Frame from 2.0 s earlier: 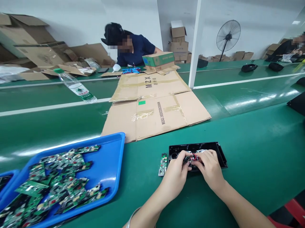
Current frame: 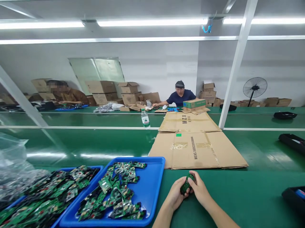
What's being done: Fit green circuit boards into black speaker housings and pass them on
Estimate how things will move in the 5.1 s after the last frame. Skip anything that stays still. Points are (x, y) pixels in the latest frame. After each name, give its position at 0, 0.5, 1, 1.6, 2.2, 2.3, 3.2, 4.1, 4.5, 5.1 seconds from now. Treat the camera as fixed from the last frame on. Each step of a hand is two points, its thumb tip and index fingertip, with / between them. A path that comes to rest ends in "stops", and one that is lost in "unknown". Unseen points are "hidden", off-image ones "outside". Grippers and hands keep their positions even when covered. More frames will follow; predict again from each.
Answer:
right hand: (189, 179)/(188, 175) (191, 174)/(190, 173) (192, 173)/(191, 183) stops

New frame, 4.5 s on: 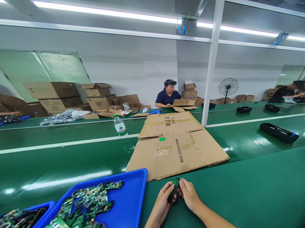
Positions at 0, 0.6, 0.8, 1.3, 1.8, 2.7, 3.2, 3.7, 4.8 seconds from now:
green circuit board: (173, 189) (173, 190) (173, 190) (173, 189) (173, 190) (174, 190) (174, 190) (174, 190) (177, 181)
right hand: (179, 180)/(180, 191) (179, 180)/(180, 191) (179, 180)/(180, 191) (179, 180)/(180, 191) (179, 180)/(179, 191) (179, 180)/(179, 191) (180, 180)/(179, 191) (180, 180)/(177, 181) (182, 175)/(181, 174)

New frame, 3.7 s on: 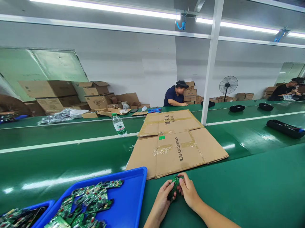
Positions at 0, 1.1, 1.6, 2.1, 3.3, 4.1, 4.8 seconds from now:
green circuit board: (173, 187) (177, 179) (177, 178) (177, 180) (164, 162) (177, 173) (176, 178)
right hand: (180, 178)/(176, 179) (182, 173)/(181, 172) (182, 176)/(181, 172) (181, 177)/(180, 175) (183, 175)/(180, 172) (182, 176)/(178, 174) (179, 178)/(178, 187)

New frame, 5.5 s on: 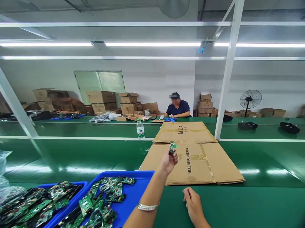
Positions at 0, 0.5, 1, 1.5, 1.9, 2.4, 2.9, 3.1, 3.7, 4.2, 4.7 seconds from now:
green circuit board: (172, 149) (186, 193) (184, 196) (183, 192) (182, 190) (186, 186) (185, 188) (185, 189) (186, 191) stops
left hand: (171, 146)/(175, 151) (184, 190)/(185, 209) (180, 186)/(184, 207) (174, 181)/(181, 193) (177, 183)/(178, 181) (181, 186)/(180, 184) (179, 188)/(177, 183) (178, 188)/(179, 184) (178, 190)/(181, 188) (177, 190)/(181, 190) (177, 189)/(179, 192)
right hand: (186, 190)/(183, 198) (189, 188)/(186, 184) (190, 198)/(185, 188) (183, 192)/(180, 193) (180, 195)/(180, 203) (189, 188)/(188, 198) (187, 190)/(186, 200) (187, 190)/(187, 200) (189, 189)/(189, 201) (187, 190)/(189, 202) (186, 191)/(187, 203)

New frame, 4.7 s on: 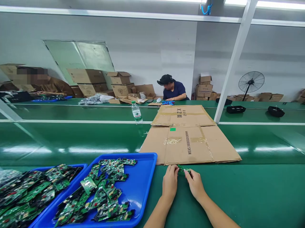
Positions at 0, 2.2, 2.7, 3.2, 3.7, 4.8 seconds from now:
right hand: (185, 170)/(187, 179) (178, 178)/(183, 179) (186, 171)/(187, 163) (191, 167)/(189, 164) (187, 169)/(185, 169) (187, 170)/(186, 169)

